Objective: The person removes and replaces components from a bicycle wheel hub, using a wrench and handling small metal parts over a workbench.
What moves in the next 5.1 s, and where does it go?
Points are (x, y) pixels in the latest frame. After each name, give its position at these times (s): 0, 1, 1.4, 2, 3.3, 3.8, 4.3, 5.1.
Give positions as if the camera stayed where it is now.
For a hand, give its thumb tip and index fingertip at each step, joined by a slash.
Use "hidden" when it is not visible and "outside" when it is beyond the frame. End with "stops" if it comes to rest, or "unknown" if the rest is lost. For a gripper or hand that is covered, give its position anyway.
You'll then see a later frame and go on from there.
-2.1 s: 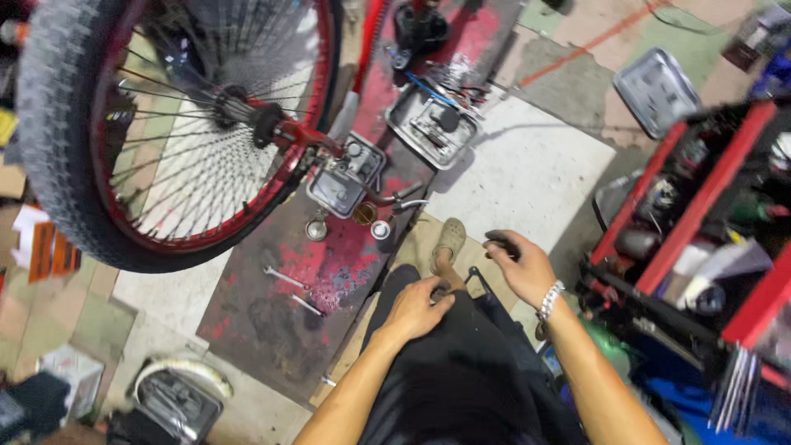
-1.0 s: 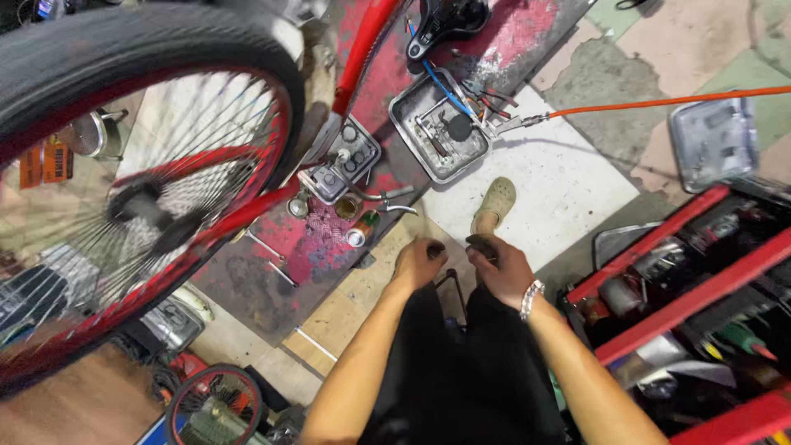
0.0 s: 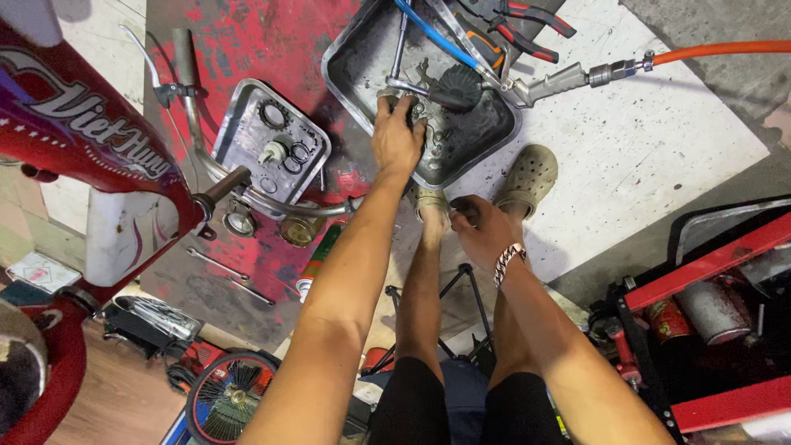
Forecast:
left hand: (420, 125)/(408, 100) outside outside outside outside outside outside outside
right hand: (455, 215)/(459, 207) outside outside outside outside outside outside outside

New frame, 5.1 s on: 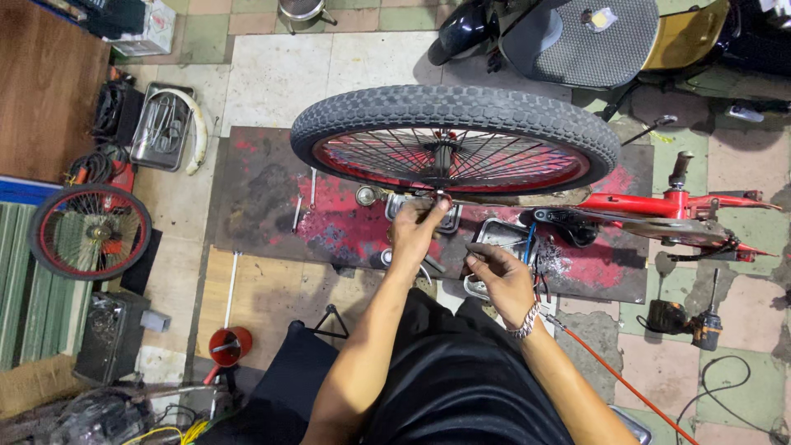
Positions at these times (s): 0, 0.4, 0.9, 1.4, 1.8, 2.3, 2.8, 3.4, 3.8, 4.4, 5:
small silver combination wrench: (297, 214) (297, 214) (297, 214) (297, 214) (297, 214) (292, 207) (254, 185) (205, 45) outside (381, 202) hidden
left hand: (441, 205)/(435, 208) (448, 206)/(433, 216) (449, 207)/(427, 209) (315, 262)/(315, 267) (296, 261)/(294, 264) (305, 236)/(294, 233) (273, 234)/(276, 234) (173, 98)/(190, 81) (191, 17)/(217, 9) (443, 122)/(445, 126) (460, 157)/(440, 153)
right hand: (471, 261)/(468, 250) (471, 263)/(474, 255) (455, 273)/(457, 266) (370, 240)/(372, 246) (303, 243)/(308, 246) (286, 262)/(289, 264) (267, 207)/(270, 212) (200, 86)/(218, 95) outside/(217, 0) (409, 242)/(415, 241) (444, 237)/(446, 246)

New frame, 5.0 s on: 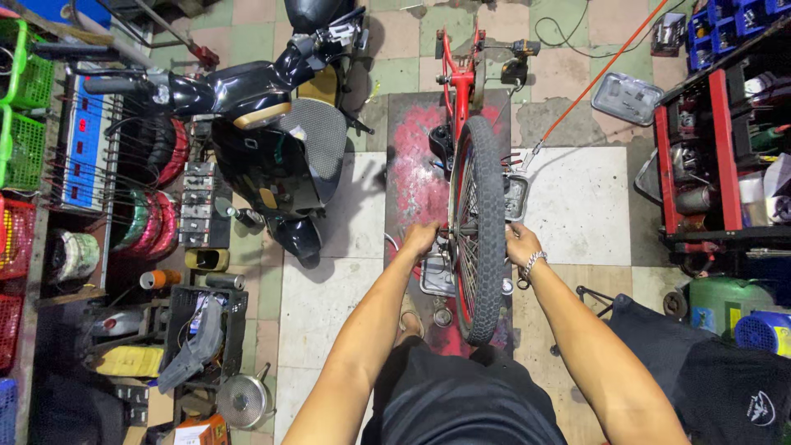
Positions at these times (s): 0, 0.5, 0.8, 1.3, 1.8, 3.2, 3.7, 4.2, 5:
left hand: (439, 221)/(432, 238) (437, 217)/(431, 234) (438, 218)/(434, 238) (441, 229)/(437, 227) (436, 226)/(436, 230) (437, 225)/(437, 230) (374, 319)/(382, 287) (439, 422)/(451, 394) (431, 237)/(430, 234)

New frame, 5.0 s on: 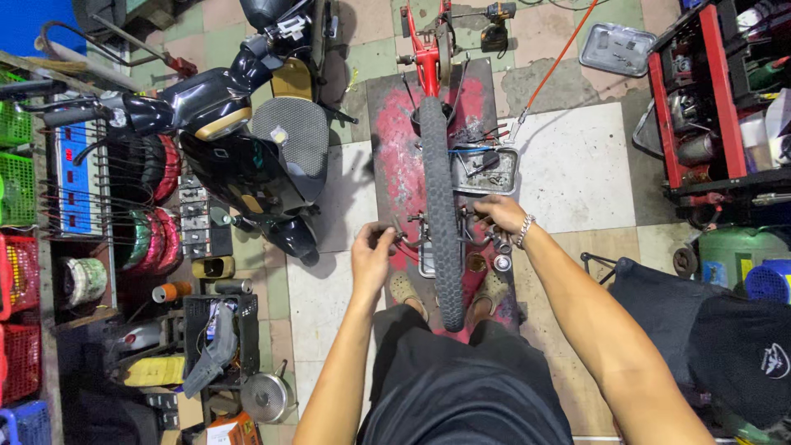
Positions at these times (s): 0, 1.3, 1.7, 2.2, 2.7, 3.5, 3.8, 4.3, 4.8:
thin metal fender stay: (409, 94) (409, 94) (409, 94) (409, 94) (409, 94) (409, 94) (406, 93) (416, 154) (419, 173)
left hand: (391, 229)/(391, 226) (408, 218)/(407, 218) (408, 218)/(407, 219) (408, 217)/(406, 219) (408, 217)/(407, 219) (408, 217)/(406, 220) (408, 218)/(406, 220) (408, 215)/(408, 223) (409, 210)/(413, 222)
right hand: (478, 204)/(475, 208) (475, 206)/(474, 223) (473, 202)/(471, 216) (473, 204)/(470, 215) (469, 206)/(471, 215) (490, 115)/(492, 141) (466, 37)/(466, 59) (473, 165)/(472, 174) (474, 194)/(470, 202)

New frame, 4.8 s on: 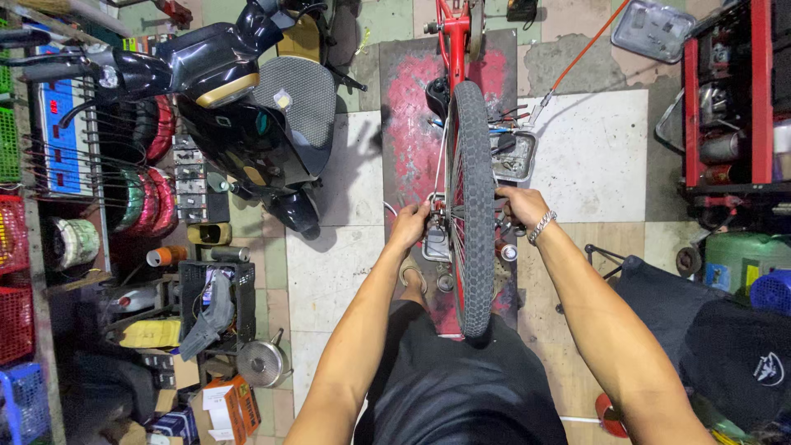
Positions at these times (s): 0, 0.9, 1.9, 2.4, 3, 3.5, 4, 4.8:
small silver combination wrench: hidden hidden hidden hidden (524, 235) (536, 196) (528, 240) (536, 236)
left hand: (427, 202)/(430, 214) (430, 186)/(435, 201) (432, 203)/(430, 205) (435, 205)/(430, 207) (434, 204)/(426, 207) (437, 204)/(433, 202) (419, 216)/(423, 210) (427, 199)/(419, 209)
right hand: (501, 191)/(495, 198) (502, 182)/(500, 201) (504, 199)/(510, 204) (507, 206)/(505, 212) (504, 202)/(500, 208) (490, 206)/(507, 206) (523, 227)/(513, 225) (538, 222)/(524, 219)

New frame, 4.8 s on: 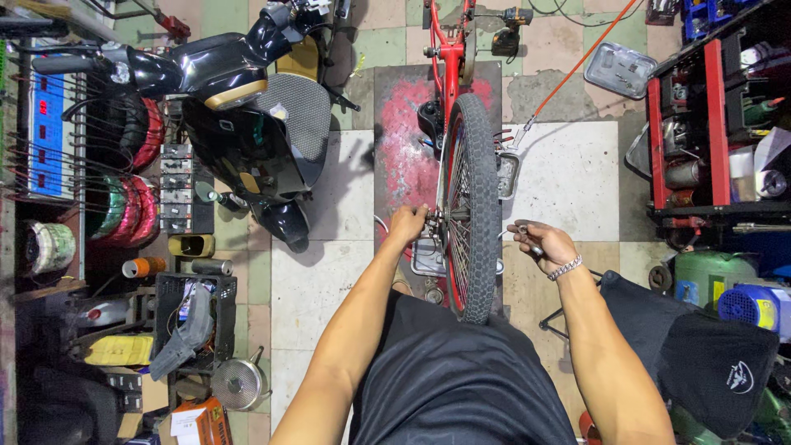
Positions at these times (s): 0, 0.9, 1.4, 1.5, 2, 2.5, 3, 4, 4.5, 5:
small silver combination wrench: (528, 240) (524, 243) (522, 244) (520, 245) (513, 239) (503, 218) (504, 214) (488, 211) (501, 213) (500, 212)
thin metal fender stay: (441, 177) (442, 177) (442, 177) (442, 177) (442, 177) (477, 152) (467, 152) stops
left hand: (425, 205)/(416, 216) (420, 209)/(423, 213) (418, 210)/(423, 204) (415, 207)/(420, 206) (450, 143)/(454, 124) (477, 209)/(484, 202) (469, 206)/(472, 196) (473, 207)/(474, 190) (473, 210)/(478, 196) (473, 210)/(481, 198)
right hand: (530, 226)/(516, 224) (522, 221)/(513, 230) (517, 223)/(512, 230) (517, 223)/(511, 229) (512, 222)/(506, 225) (498, 221)/(496, 221) (494, 217)/(496, 211) (484, 204)/(484, 225) (492, 216)/(492, 210) (491, 213)/(492, 213)

